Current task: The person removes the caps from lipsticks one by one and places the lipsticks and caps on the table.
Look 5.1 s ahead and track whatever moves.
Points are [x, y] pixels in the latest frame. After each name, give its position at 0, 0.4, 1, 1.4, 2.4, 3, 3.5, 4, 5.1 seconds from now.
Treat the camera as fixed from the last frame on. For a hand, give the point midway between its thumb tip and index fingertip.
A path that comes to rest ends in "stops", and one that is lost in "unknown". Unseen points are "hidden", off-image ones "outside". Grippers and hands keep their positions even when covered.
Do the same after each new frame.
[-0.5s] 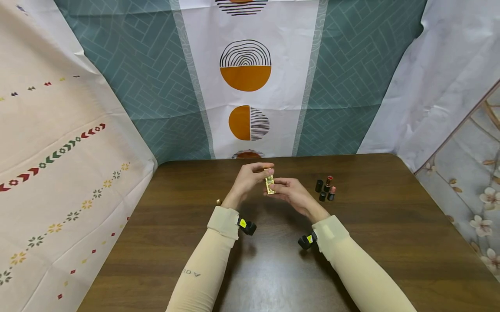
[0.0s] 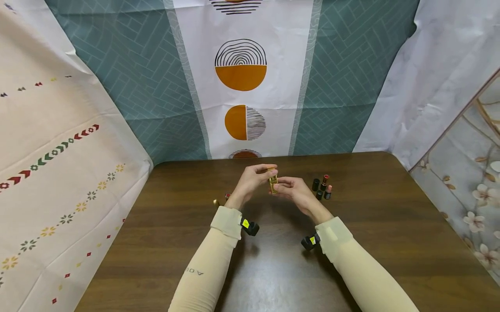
square gold lipstick: [274, 188] [274, 188] [274, 189] [273, 191] [274, 192] [274, 191] [276, 190] [278, 188] [301, 176]
left hand: [275, 169] [276, 171] [275, 170] [273, 173] [275, 173] [275, 172] [274, 170] [271, 163] [286, 177]
right hand: [271, 183] [272, 183] [271, 185] [270, 188] [271, 188] [271, 187] [273, 188] [279, 187] [298, 177]

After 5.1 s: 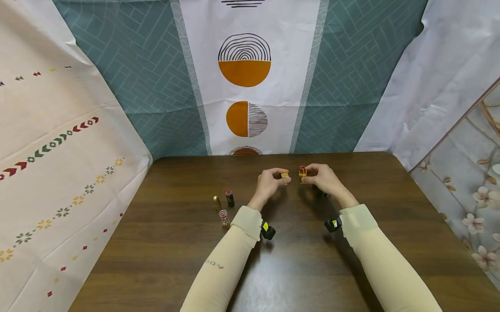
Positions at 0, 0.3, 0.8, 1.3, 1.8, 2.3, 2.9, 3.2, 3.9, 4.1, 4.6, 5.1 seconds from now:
square gold lipstick cap: [284, 176] [289, 176] [293, 180] stops
left hand: [288, 175] [291, 176] [296, 179] [296, 182] [296, 182] [293, 170] [279, 169] [271, 168] [252, 170] [250, 173] [239, 178] [233, 188]
right hand: [300, 176] [301, 175] [302, 177] [300, 180] [300, 180] [298, 165] [293, 165] [287, 168] [274, 173] [272, 175] [268, 180] [261, 187]

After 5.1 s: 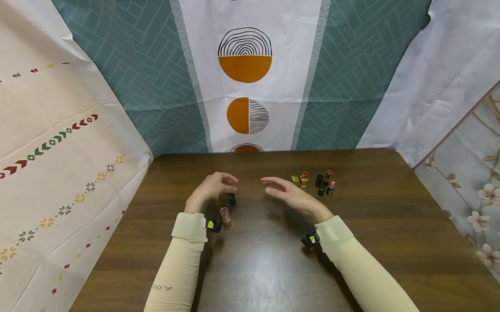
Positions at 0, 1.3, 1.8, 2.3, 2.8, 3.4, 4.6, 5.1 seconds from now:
black lipstick with red tip: [232, 202] [246, 193] [251, 195] [254, 194] [259, 191] [261, 191] [276, 181] [294, 174]
black lipstick cap with pink top: [230, 196] [241, 186] [246, 186] [252, 185] [258, 181] [259, 180] [259, 169] [274, 175]
left hand: [234, 186] [242, 176] [249, 177] [255, 174] [260, 170] [258, 169] [260, 159] [277, 165]
right hand: [262, 185] [254, 191] [250, 190] [250, 190] [255, 187] [257, 187] [273, 182] [292, 175]

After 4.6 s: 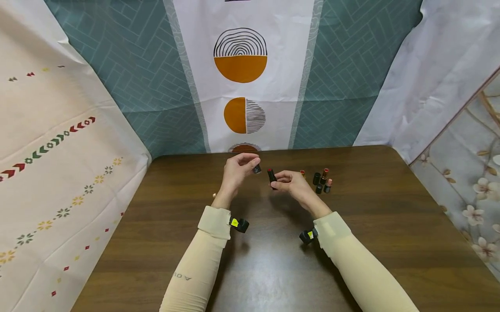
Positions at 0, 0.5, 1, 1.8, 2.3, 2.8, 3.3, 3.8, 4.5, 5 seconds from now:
black lipstick with red tip: [273, 179] [291, 172] [301, 171] [310, 174] [307, 181] [305, 184] stops
black lipstick cap with pink top: [256, 168] [271, 174] [282, 177] [291, 180] [292, 183] [293, 183] [295, 187] stops
left hand: [257, 158] [273, 164] [285, 168] [294, 176] [298, 181] [299, 184] [299, 181] [293, 171] [288, 171] [270, 169]
right hand: [270, 181] [289, 174] [298, 173] [307, 177] [304, 183] [302, 185] [303, 181] [304, 169] [295, 163] [284, 166]

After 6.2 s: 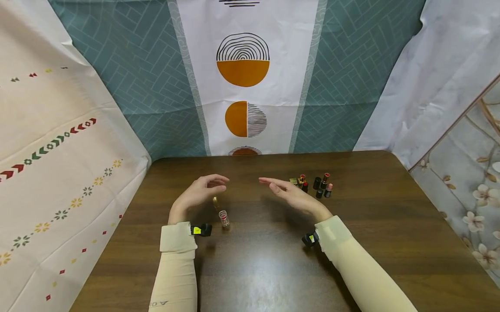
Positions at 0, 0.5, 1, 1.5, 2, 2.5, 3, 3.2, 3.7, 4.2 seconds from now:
slim gold lipstick: [217, 208] [217, 208] [217, 208] [222, 207] [232, 203] [240, 202] [244, 204] [245, 204] [255, 197] [267, 191]
slim gold lipstick cap: [215, 201] [215, 201] [216, 200] [219, 199] [228, 194] [236, 193] [241, 193] [243, 194] [253, 187] [265, 182]
left hand: [224, 185] [221, 198] [218, 200] [220, 195] [228, 188] [236, 185] [242, 186] [246, 186] [256, 179] [268, 174]
right hand: [262, 182] [253, 188] [248, 192] [243, 196] [241, 196] [240, 197] [241, 198] [242, 199] [252, 193] [264, 188]

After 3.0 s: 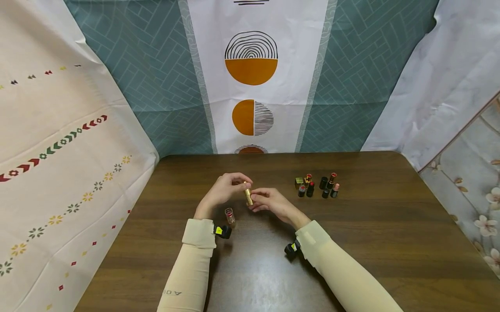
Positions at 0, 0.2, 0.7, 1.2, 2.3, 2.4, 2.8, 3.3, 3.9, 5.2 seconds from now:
slim gold lipstick: [250, 202] [251, 202] [261, 196] [273, 190] [278, 189] [279, 189] [280, 185] [290, 172] [291, 170] [284, 176]
slim gold lipstick cap: [247, 192] [249, 192] [259, 185] [271, 180] [276, 179] [277, 179] [268, 165] [274, 165] [279, 170] [277, 179]
left hand: [249, 185] [252, 185] [263, 178] [274, 173] [279, 170] [279, 170] [269, 156] [275, 157] [279, 164] [277, 174]
right hand: [247, 196] [248, 198] [258, 192] [270, 186] [275, 185] [275, 185] [278, 189] [288, 173] [289, 171] [281, 177]

